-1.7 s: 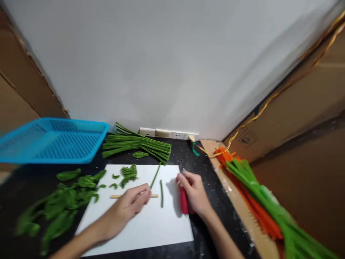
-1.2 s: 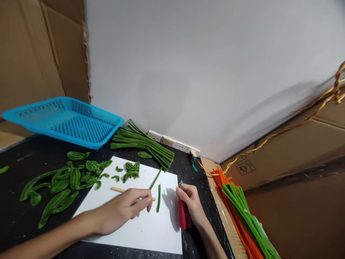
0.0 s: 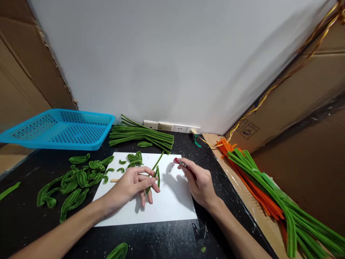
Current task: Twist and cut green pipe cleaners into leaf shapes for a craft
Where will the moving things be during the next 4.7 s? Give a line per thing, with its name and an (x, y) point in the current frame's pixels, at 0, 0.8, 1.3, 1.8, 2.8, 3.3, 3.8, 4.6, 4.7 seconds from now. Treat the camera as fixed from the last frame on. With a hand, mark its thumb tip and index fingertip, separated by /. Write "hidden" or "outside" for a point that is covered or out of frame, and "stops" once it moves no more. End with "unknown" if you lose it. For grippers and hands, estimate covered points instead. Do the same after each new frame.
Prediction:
red-handled cutting pliers: (183, 165) (185, 171) (174, 181) (172, 179) (173, 177) (169, 181) stops
short green pipe cleaner: (150, 185) (147, 186) (155, 181) (154, 180) (157, 181) (160, 181) (160, 185) (156, 178) (155, 179)
left hand: (158, 178)/(154, 178) (156, 172)/(152, 173) (158, 178)/(154, 181) (157, 178)/(155, 173) (162, 183)/(159, 169) (165, 192)/(160, 178) (163, 188)/(157, 180) (161, 179)/(158, 184) (160, 179)/(158, 181)
right hand: (182, 167)/(176, 160) (185, 160)/(181, 160) (168, 182)/(164, 183) (166, 179)/(167, 184) (172, 181)/(171, 176) (160, 202)/(161, 174) (157, 197)/(158, 171) (159, 189)/(154, 167) (156, 191)/(155, 166)

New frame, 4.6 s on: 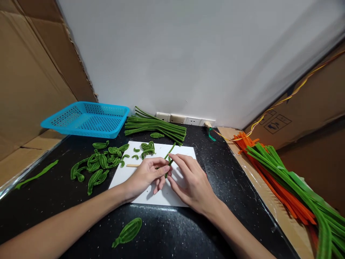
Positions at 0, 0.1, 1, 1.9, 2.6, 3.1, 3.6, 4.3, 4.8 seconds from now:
short green pipe cleaner: (169, 166) (168, 167) (168, 168) (168, 177) (169, 169) (169, 167) (169, 167) (170, 171) (173, 171)
left hand: (174, 167)/(171, 172) (173, 167)/(171, 170) (172, 167)/(170, 168) (170, 173)/(171, 186) (172, 169)/(171, 163) (172, 174)/(171, 158) (171, 172)/(173, 163) (172, 173)/(175, 167) (172, 175)/(173, 169)
right hand: (172, 177)/(168, 155) (169, 179)/(168, 155) (174, 177)/(170, 168) (176, 173)/(175, 177) (180, 171)/(177, 175) (180, 169)/(178, 173) (177, 170)/(176, 174) (177, 177)/(176, 168) (177, 173)/(176, 166)

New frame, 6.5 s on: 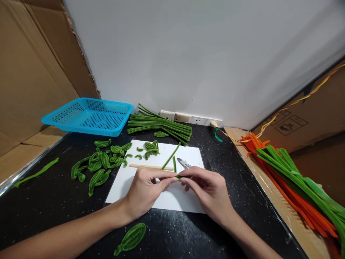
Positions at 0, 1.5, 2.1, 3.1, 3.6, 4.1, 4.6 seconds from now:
short green pipe cleaner: (178, 177) (179, 176) (175, 175) (173, 171) (172, 171) (170, 166) (175, 174)
left hand: (176, 179)/(179, 176) (182, 177)/(176, 176) (179, 176)/(176, 178) (178, 169)/(175, 173) (177, 167)/(169, 173) (169, 156)/(167, 169) (182, 178)/(177, 177)
right hand: (182, 178)/(178, 179) (188, 177)/(180, 176) (185, 178)/(182, 180) (184, 178)/(178, 177) (182, 181)/(173, 173) (181, 182)/(173, 167) (180, 177)/(178, 183)

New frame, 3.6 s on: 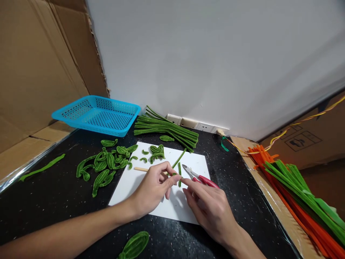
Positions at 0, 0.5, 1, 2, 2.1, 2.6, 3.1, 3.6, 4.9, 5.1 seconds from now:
short green pipe cleaner: (178, 178) (177, 174) (182, 182) (182, 184) (182, 185) (183, 186) (183, 189) (184, 182) (178, 186) (179, 189)
left hand: (185, 175)/(175, 180) (177, 164)/(173, 177) (190, 188)/(184, 186) (188, 184)/(184, 185) (189, 186)/(185, 185) (189, 189)/(184, 188) (190, 189)/(184, 192) (186, 180)/(182, 186) (183, 188)/(179, 191) (186, 192)/(180, 194)
right hand: (188, 191)/(180, 181) (187, 191)/(180, 175) (187, 186)/(184, 193) (187, 184)/(186, 193) (187, 185)/(186, 193) (189, 185)/(187, 193) (188, 185)/(187, 194) (191, 188)/(187, 183) (194, 193)/(183, 189) (193, 195)/(185, 192)

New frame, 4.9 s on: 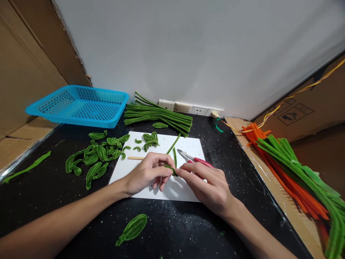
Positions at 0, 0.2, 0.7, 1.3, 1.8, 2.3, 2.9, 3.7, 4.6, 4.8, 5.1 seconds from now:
short green pipe cleaner: (172, 170) (174, 172) (174, 171) (177, 174) (179, 172) (178, 172) (179, 174) (180, 177) (177, 178) stops
left hand: (177, 171)/(174, 174) (180, 174)/(175, 177) (183, 178)/(175, 180) (180, 175)/(176, 181) (180, 173)/(176, 183) (180, 170)/(176, 182) (179, 172)/(179, 184) (172, 182)/(176, 183) (179, 180)/(177, 191) (177, 180)/(173, 191) (170, 179)/(169, 190)
right hand: (188, 174)/(178, 172) (188, 176)/(180, 174) (189, 171)/(182, 172) (189, 174)/(182, 174) (190, 169)/(181, 170) (188, 171)/(182, 169) (188, 170)/(181, 171) (176, 179)/(183, 185) (185, 180)/(179, 180) (181, 178)/(179, 185) (175, 174)/(178, 185)

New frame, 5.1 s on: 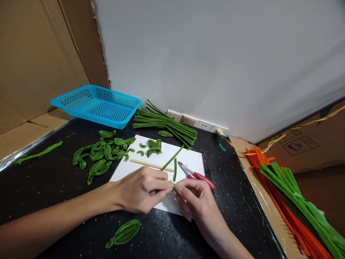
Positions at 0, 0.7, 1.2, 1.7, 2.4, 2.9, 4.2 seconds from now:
short green pipe cleaner: (175, 189) (173, 194) (173, 187) (171, 192) (172, 182) (172, 184) (172, 181)
left hand: (168, 188)/(166, 199) (173, 194)/(171, 204) (173, 187)/(172, 197) (172, 191)/(167, 204) (168, 183)/(165, 193) (168, 184)/(160, 195) (168, 180)/(158, 191)
right hand: (175, 185)/(175, 196) (180, 191)/(175, 191) (179, 188)/(179, 191) (177, 193)/(172, 195) (174, 180)/(175, 187) (175, 188)/(173, 187) (175, 186)/(173, 181)

